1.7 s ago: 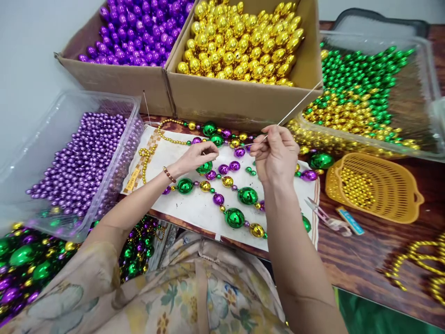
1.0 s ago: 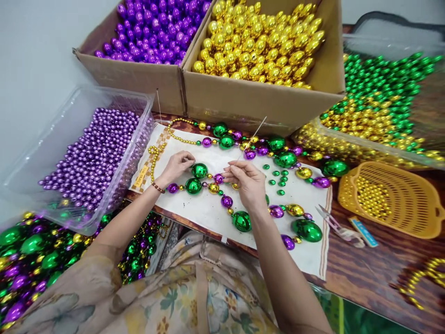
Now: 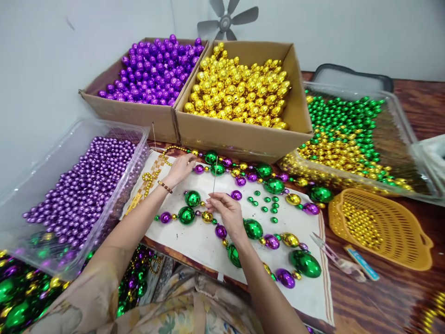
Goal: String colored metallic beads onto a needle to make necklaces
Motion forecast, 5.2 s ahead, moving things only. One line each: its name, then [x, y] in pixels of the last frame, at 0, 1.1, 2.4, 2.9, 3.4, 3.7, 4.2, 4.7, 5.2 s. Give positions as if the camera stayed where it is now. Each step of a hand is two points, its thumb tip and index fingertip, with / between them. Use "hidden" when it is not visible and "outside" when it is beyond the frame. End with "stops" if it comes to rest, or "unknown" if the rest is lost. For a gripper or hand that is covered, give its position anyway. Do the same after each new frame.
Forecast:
long beading needle: [215, 176] [218, 174] hidden hidden hidden hidden [209, 158] [200, 176] [208, 169]
small purple bead: hidden hidden hidden hidden hidden hidden [207, 144] [180, 169] [200, 180]
left hand: [195, 163]/[199, 162] [205, 108]/[208, 112] [270, 181]/[267, 185] [283, 198]/[278, 201] [292, 201]/[285, 207] [293, 199]/[288, 205] [208, 145]/[208, 141] [180, 166]/[182, 165] [201, 181]/[203, 182]
right hand: [210, 199]/[209, 197] [214, 198]/[213, 195] [210, 203]/[203, 203] [211, 194]/[213, 187] [218, 204]/[212, 204] [213, 196]/[212, 196] [212, 184]/[208, 182] [206, 188]/[205, 189] [213, 190]/[210, 189]

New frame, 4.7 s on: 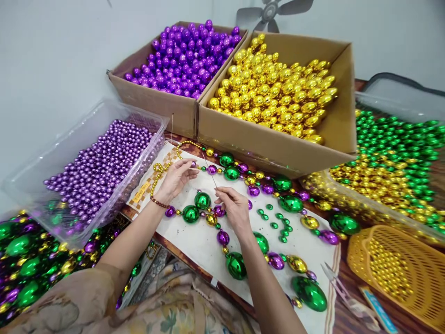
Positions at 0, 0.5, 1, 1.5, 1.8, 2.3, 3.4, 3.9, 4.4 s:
long beading needle: [212, 176] [222, 171] [222, 172] [222, 173] [222, 174] [216, 178] [220, 161] hidden hidden
small purple bead: [194, 165] [211, 180] stops
large gold bead: hidden hidden hidden hidden [212, 134] [208, 147] [221, 176] hidden hidden
left hand: [194, 162]/[196, 161] [212, 181]/[214, 182] [235, 93]/[236, 95] [244, 94]/[250, 80] [215, 133]/[213, 130] [206, 139]/[210, 144] [231, 173]/[230, 158] [287, 219]/[279, 220] [281, 193]/[284, 190]
right hand: [217, 190]/[215, 190] [224, 193]/[221, 192] [224, 195]/[220, 197] [225, 197]/[221, 198] [224, 197]/[220, 195] [222, 198]/[217, 197] [223, 189]/[217, 189] unknown

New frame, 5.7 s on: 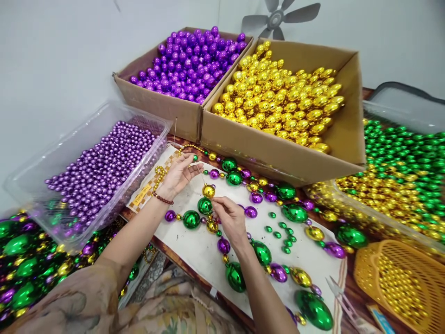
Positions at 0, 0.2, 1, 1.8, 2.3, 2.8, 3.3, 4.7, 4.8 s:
green, purple and gold bead necklace: [225, 247] [225, 247] [225, 247] [224, 245] [224, 243] [220, 241] [226, 245] [233, 277] [245, 299]
long beading needle: [205, 180] [204, 181] [204, 181] [222, 161] [260, 149] [347, 226] hidden hidden hidden
large gold bead: [209, 191] [207, 192] [206, 183] [200, 185] [196, 187] [195, 189] [197, 191] [235, 224] [259, 251]
small green bead: [195, 158] [194, 159] [199, 171] [203, 181] [206, 187] hidden hidden [249, 248] [293, 301]
left hand: [196, 156]/[192, 157] [195, 157]/[191, 158] [198, 169]/[200, 166] [215, 174]/[213, 178] [210, 181]/[208, 186] [199, 181]/[198, 182] [203, 181]/[202, 184] [200, 202]/[200, 194] [233, 250]/[229, 228]
right hand: [213, 202]/[209, 202] [212, 202]/[208, 202] [210, 194]/[212, 187] [218, 159]/[217, 167] [236, 160]/[232, 167] [343, 236]/[332, 232] [317, 258]/[315, 257] [293, 196]/[277, 201] [356, 223]/[330, 226]

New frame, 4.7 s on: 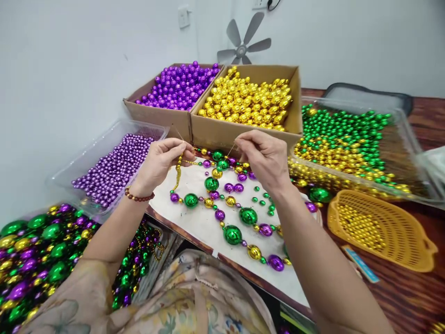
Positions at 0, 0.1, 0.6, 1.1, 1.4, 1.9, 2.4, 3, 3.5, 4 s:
green, purple and gold bead necklace: [222, 215] [234, 229] outside [318, 299] [288, 271] [246, 235] [247, 235] [254, 232] [252, 230] [247, 228]
large gold bead: [217, 173] [230, 179] [346, 263] [303, 249] [275, 233] [240, 218] stops
small green bead: [219, 168] [236, 176] [429, 311] hidden hidden hidden hidden [238, 218] [238, 218] hidden
pink thread snips: [333, 256] [333, 256] [333, 256] [333, 256] [333, 256] [333, 256] [333, 256] [319, 249] [310, 233] [244, 201]
left hand: [190, 146]/[191, 149] [203, 150]/[204, 151] [309, 195]/[300, 197] [277, 207]/[267, 204] [272, 213]/[261, 206] [244, 223]/[235, 226] [245, 215]/[238, 218] [243, 211]/[238, 213] [235, 209]/[230, 211] [235, 207]/[230, 211]
right hand: [239, 140]/[234, 147] [258, 138]/[252, 144] [404, 172]/[390, 191] [297, 183]/[290, 189] [266, 174]/[265, 178] [217, 191]/[216, 194] [278, 189]/[275, 193] [337, 262]/[330, 254] [316, 236]/[305, 224] [252, 204]/[247, 200]

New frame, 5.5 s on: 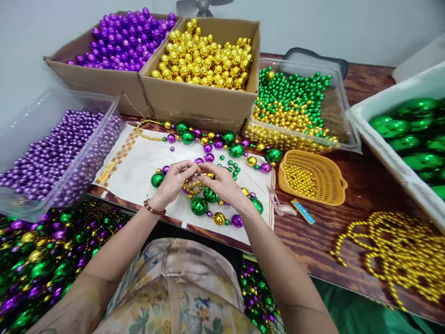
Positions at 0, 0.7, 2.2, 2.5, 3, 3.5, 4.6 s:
left hand: [200, 167]/[199, 173] [187, 162]/[189, 164] [188, 163]/[188, 170] [191, 164]/[188, 172] [192, 165]/[191, 167] stops
right hand: [198, 175]/[192, 171] [190, 157]/[189, 162] [198, 154]/[200, 161] [201, 153]/[201, 158] [195, 160]/[195, 169] [193, 167]/[192, 169] [194, 169]/[189, 169]

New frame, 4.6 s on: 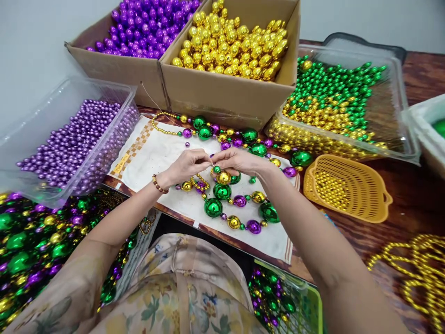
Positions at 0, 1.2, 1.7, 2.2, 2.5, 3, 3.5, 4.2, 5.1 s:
green, purple and gold bead necklace: [220, 195] [221, 195] [230, 216] [211, 207] [196, 200] [160, 183] hidden hidden hidden
large gold bead: [224, 178] hidden [282, 54] hidden hidden hidden hidden hidden hidden
left hand: [211, 164]/[210, 169] [200, 125]/[201, 129] unknown
right hand: [212, 169]/[206, 168] [247, 131]/[244, 143] unknown

